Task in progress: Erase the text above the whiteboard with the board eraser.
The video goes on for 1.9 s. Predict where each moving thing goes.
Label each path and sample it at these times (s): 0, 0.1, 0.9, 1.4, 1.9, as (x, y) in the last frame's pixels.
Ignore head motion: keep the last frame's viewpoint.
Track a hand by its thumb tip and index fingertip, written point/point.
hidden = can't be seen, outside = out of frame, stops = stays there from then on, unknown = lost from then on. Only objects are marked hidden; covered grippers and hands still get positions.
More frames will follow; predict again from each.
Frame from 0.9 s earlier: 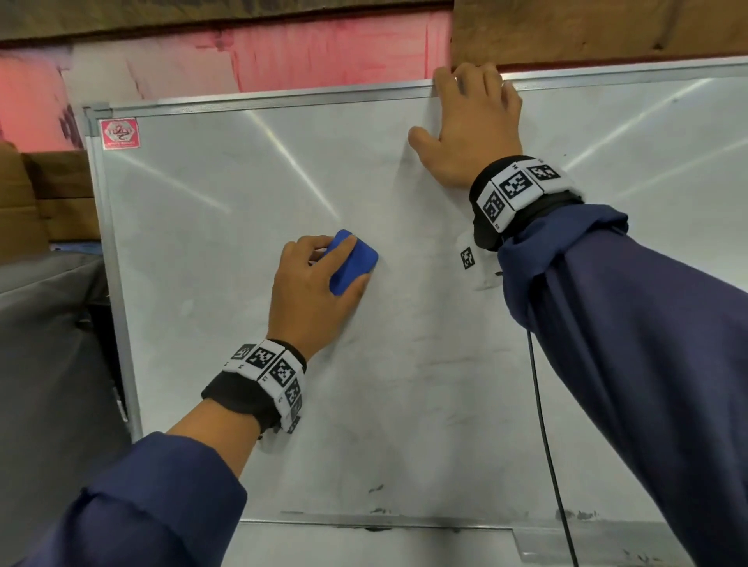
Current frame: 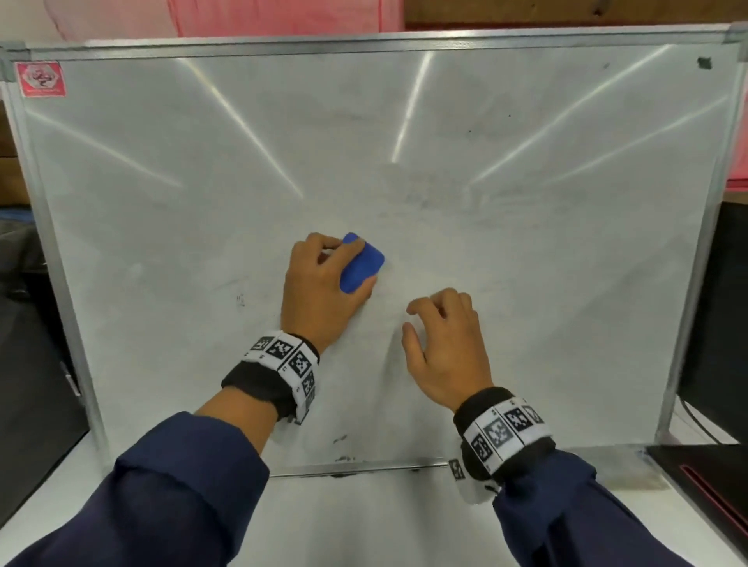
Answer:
blue board eraser: (358, 263) (376, 309) (426, 392) (470, 426) (515, 471)
left hand: (372, 282)/(357, 246) (385, 327)/(380, 293) (435, 372)/(406, 363) (458, 406)/(451, 431) (449, 491)/(440, 484)
right hand: (409, 327)/(410, 315) (414, 356)/(415, 350) (426, 455)/(444, 409) (483, 448)/(473, 414) (544, 481)/(523, 469)

